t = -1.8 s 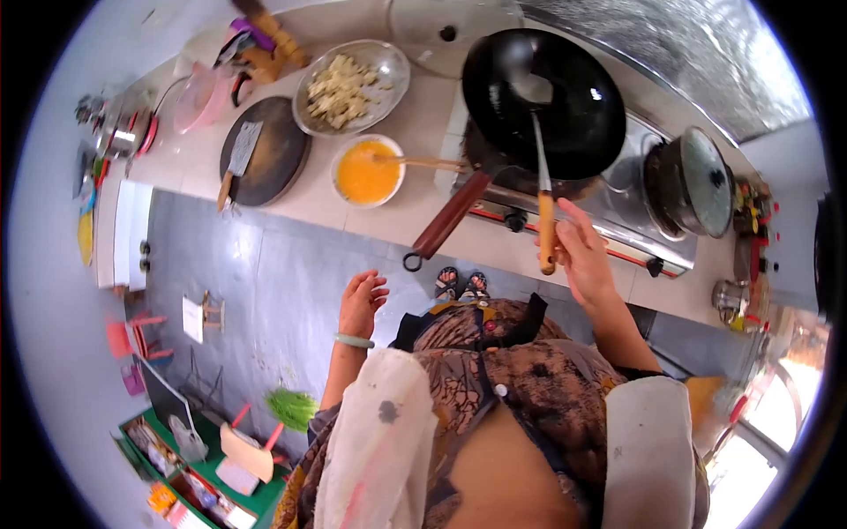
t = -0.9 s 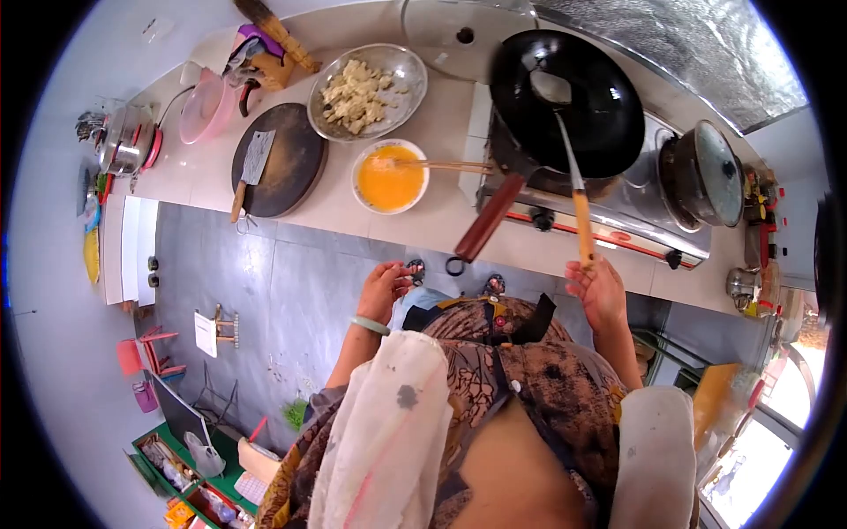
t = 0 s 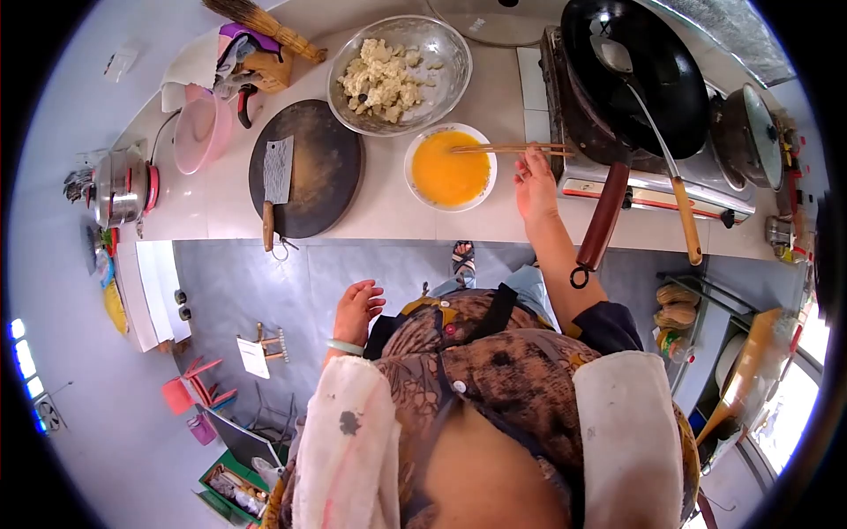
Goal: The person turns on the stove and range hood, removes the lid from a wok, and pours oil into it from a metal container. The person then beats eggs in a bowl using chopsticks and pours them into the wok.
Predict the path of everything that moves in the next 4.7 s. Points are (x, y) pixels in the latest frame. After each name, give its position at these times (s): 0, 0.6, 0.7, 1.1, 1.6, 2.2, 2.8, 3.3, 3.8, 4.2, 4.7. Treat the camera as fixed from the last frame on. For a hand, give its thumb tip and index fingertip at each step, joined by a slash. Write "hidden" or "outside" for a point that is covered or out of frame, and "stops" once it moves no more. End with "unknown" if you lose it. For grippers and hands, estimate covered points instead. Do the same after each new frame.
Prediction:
pair of wooden chopsticks: (511, 149) (495, 193) (499, 189) (500, 203) (521, 193) (500, 191) (502, 198) (494, 167) (515, 181) (523, 189) (500, 197)
left hand: (368, 286)/(373, 283) (404, 239)/(408, 237) (410, 223)/(414, 220) (419, 207)/(418, 201) (422, 204)/(421, 192) (427, 205)/(426, 190) (422, 210)/(420, 197) (400, 236)/(404, 227) (402, 240)/(407, 232) stops
right hand: (530, 152)/(530, 144) (508, 188)/(499, 187) (519, 190)/(509, 188) (527, 203)/(513, 199) (543, 204)/(532, 196) (523, 199)/(512, 192) (527, 194)/(515, 187) (520, 175)/(509, 168) (530, 186)/(521, 178) (539, 192)/(528, 185) (524, 198)/(512, 190)

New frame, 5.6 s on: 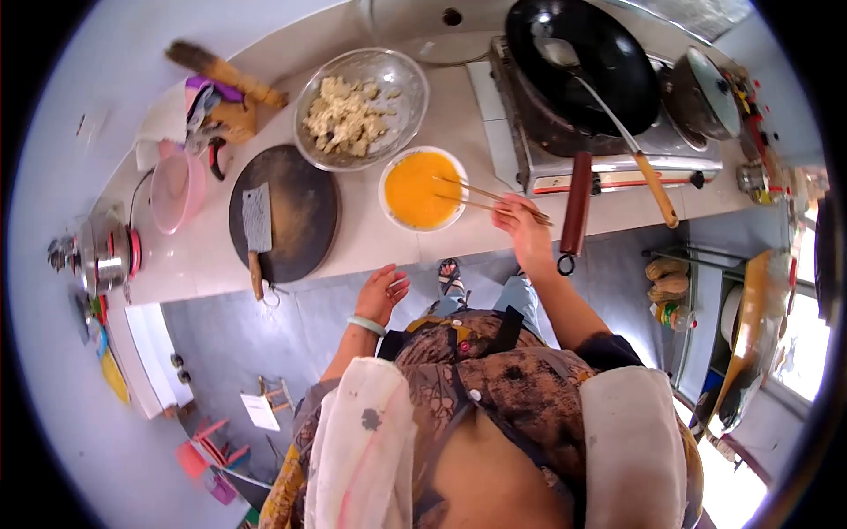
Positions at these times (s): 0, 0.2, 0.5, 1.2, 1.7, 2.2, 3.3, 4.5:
pair of wooden chopsticks: (492, 202) (467, 206) (479, 215) (487, 214) (466, 208) (481, 205) (469, 220) (471, 223)
left hand: (392, 274)/(394, 267) (391, 277)/(394, 271) (390, 280)/(391, 273) (390, 281)/(392, 275) (389, 273)/(393, 267) (398, 226)/(395, 215) (407, 231)/(402, 224) (255, 260)/(250, 263)
right hand: (514, 206)/(502, 201) (492, 204)/(481, 199) (498, 207)/(486, 203) (506, 209)/(495, 204) (491, 206)/(481, 200) (501, 208)/(490, 200) (490, 219)/(479, 212) (498, 219)/(486, 216)

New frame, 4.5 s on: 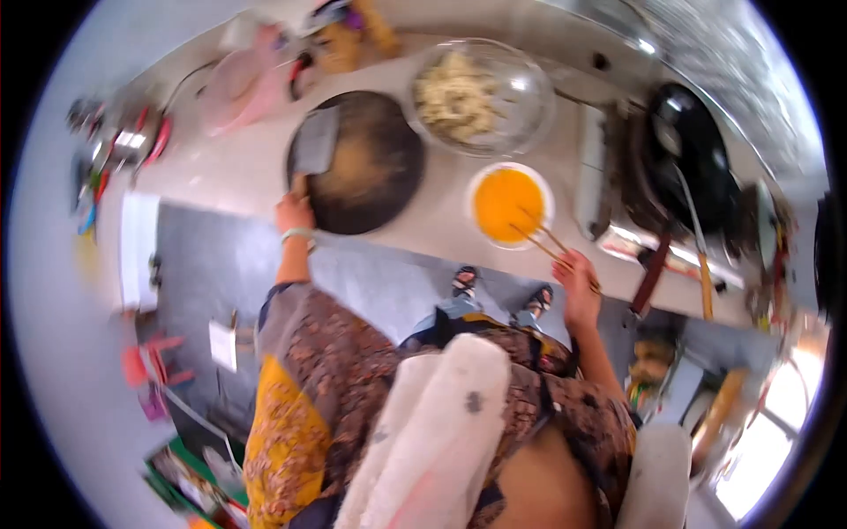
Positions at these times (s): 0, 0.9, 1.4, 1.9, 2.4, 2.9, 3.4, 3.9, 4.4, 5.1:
pair of wooden chopsticks: (556, 253) (553, 260) (551, 260) (546, 257) (544, 254) (541, 253) (549, 257) (560, 250) (559, 260) (561, 274)
cleaver with wooden handle: (312, 153) (317, 155) (311, 154) (307, 152) (277, 154) (300, 160) stops
left hand: (306, 198)/(297, 198) (477, 234)/(472, 228) (319, 203)/(307, 195) (306, 195)/(303, 195) (285, 198)/(271, 192) (302, 209)/(293, 187) (306, 205)/(297, 179) (438, 235)/(438, 226) (486, 229)/(486, 216) (484, 234)/(481, 217)
right hand: (583, 259)/(569, 251) (567, 275)/(560, 263) (567, 274)/(560, 261) (564, 273)/(557, 259) (562, 271)/(555, 258) (559, 273)/(553, 260) (557, 274)/(552, 261) (566, 277)/(565, 262) (560, 283)/(562, 268) (561, 294)/(564, 279)

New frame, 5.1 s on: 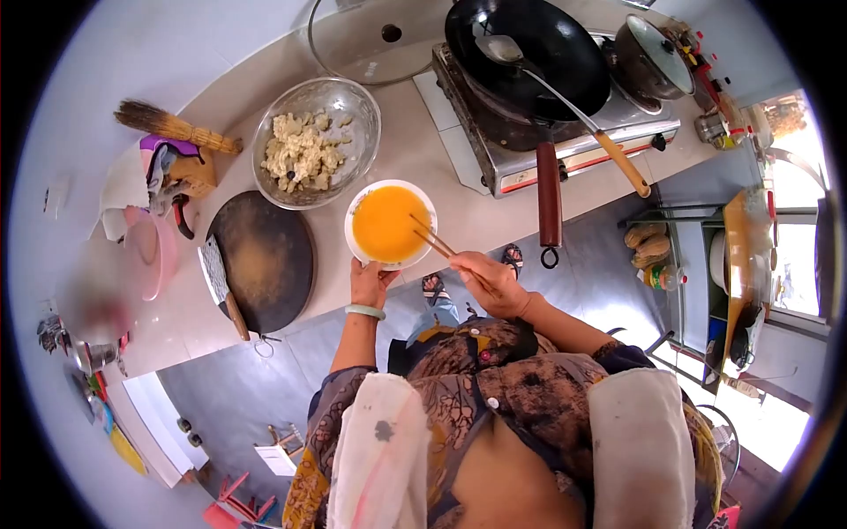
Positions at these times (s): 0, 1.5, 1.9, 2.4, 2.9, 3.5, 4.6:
white bowl of beaten eggs: (390, 225) (413, 180) (494, 133) (533, 102) (513, 89) (511, 88) (527, 89)
pair of wooden chopsticks: (453, 258) (621, 226) (681, 195) (691, 174) (647, 147) (616, 145) (674, 97)
left hand: (381, 259)/(373, 245) (388, 252)/(381, 207) (491, 204)/(470, 160) (552, 160)/(524, 127) (520, 132)/(497, 111) (507, 107)/(491, 98) (523, 106)/(503, 95)
right hand: (466, 276)/(457, 261) (674, 229)/(647, 221) (703, 220)/(701, 207) (701, 204)/(711, 191) (659, 194)/(674, 172) (635, 198)/(637, 169) (712, 109)/(698, 102)

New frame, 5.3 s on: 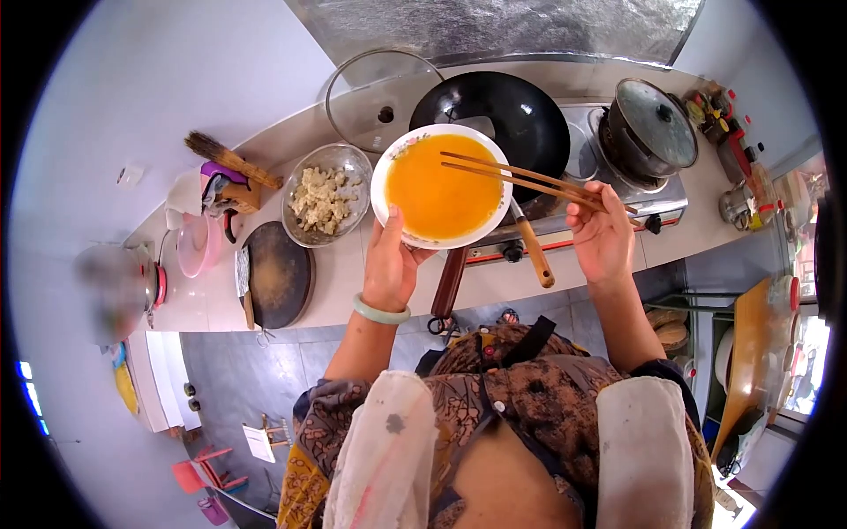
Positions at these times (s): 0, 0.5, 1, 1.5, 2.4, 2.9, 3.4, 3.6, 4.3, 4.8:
white bowl of beaten eggs: (442, 186) (441, 186) (408, 199) (388, 218) (386, 225) (381, 226) (369, 233) (363, 238) (346, 249) (338, 246)
pair of wooden chopsticks: (543, 183) (560, 181) (613, 172) (547, 203) (539, 212) (667, 205) hidden hidden hidden hidden
metal spatula with wooden handle: (515, 208) (515, 208) (515, 208) (515, 208) (515, 208) (515, 208) (515, 208) (515, 208) (562, 174) (547, 190)
left hand: (393, 209)/(408, 195) (389, 209)/(408, 195) (362, 228)/(379, 210) (347, 252)/(361, 232) (345, 259)/(360, 239) (339, 262)/(354, 240) (329, 270)/(340, 249) (324, 273)/(334, 252) (311, 286)/(320, 266) (305, 283)/(312, 263)
right hand: (612, 190)/(593, 188) (631, 195)/(615, 193) (674, 196)/(652, 185) (626, 222)/(596, 210) (609, 210)/(586, 210) (705, 226)/(684, 210) (635, 255)/(635, 251) (576, 246)/(578, 237) (620, 222)/(610, 197) (605, 228)/(594, 209)

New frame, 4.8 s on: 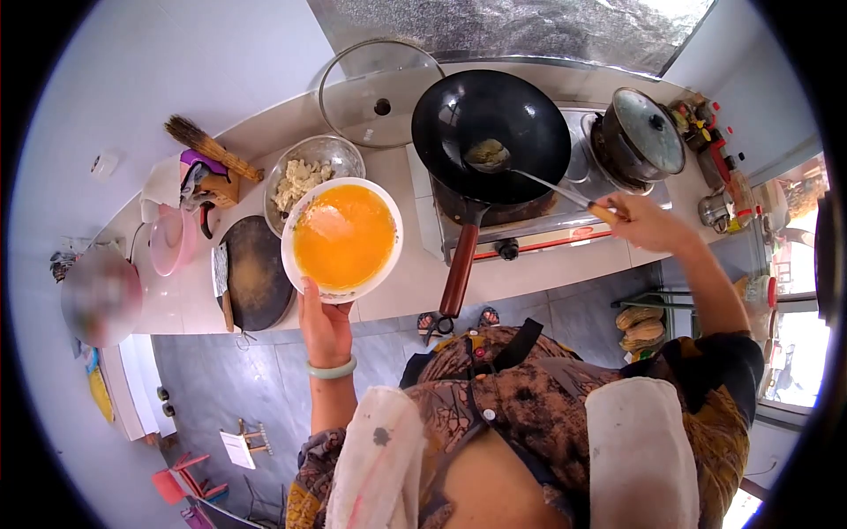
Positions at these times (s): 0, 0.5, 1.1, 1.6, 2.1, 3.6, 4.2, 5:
white bowl of beaten eggs: (341, 241) (342, 233) (345, 224) (345, 223) (344, 222) (387, 188) (405, 182) (433, 171)
pair of wooden chopsticks: hidden hidden (651, 301) (642, 223) (603, 200) (656, 264) (646, 282) (698, 259)
metal spatula with wooden handle: (556, 189) (533, 174) (571, 230) (572, 200) (543, 173) (582, 179) (581, 183) (586, 177)
left hand: (306, 281)/(311, 259) (304, 274)/(315, 252) (305, 262)/(317, 242) unknown
right hand: (614, 227)/(601, 210) (570, 227)/(567, 204) (628, 277)/(614, 258) (639, 245)/(625, 225) (594, 215)/(589, 200) (632, 247)/(631, 231) (632, 253)/(628, 240) (674, 250)/(666, 227)

